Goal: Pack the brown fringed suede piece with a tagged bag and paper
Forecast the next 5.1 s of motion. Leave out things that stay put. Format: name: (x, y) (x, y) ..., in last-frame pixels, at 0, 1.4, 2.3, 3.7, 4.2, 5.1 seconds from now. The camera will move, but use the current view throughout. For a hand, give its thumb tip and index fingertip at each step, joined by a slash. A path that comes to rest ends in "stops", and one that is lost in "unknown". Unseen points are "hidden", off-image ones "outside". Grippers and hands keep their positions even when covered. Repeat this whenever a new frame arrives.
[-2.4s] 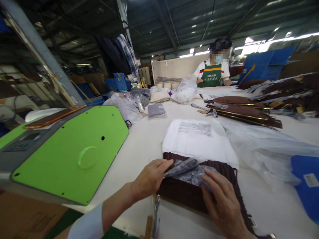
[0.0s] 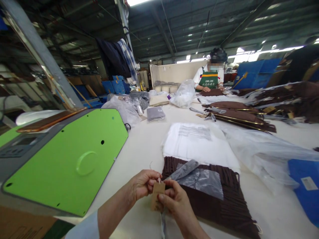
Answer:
brown cardboard hang tag: (158, 197) (182, 185) stops
large translucent plastic bag with printed text: (198, 145) (198, 145) (198, 145) (192, 141) stops
left hand: (159, 178)/(160, 177) (156, 165)/(158, 161) (178, 154)/(179, 150) (184, 148)/(181, 148) (187, 152)/(184, 151) (183, 151)/(182, 151)
right hand: (161, 194)/(163, 184) (247, 195)/(243, 190) (206, 154)/(209, 157) (205, 152)/(202, 151) (207, 154)/(211, 155) (204, 154)/(205, 154)

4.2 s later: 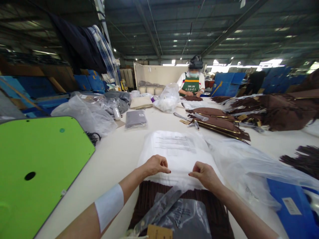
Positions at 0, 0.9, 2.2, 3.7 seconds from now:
large translucent plastic bag with printed text: (175, 157) (175, 158) (176, 159) (180, 165)
left hand: (168, 172)/(164, 171) (164, 170)/(162, 170) (139, 148)/(139, 152) (143, 181)/(141, 180)
right hand: (191, 173)/(195, 175) (188, 175)/(189, 175) (217, 172)/(220, 169) (229, 198)/(220, 201)

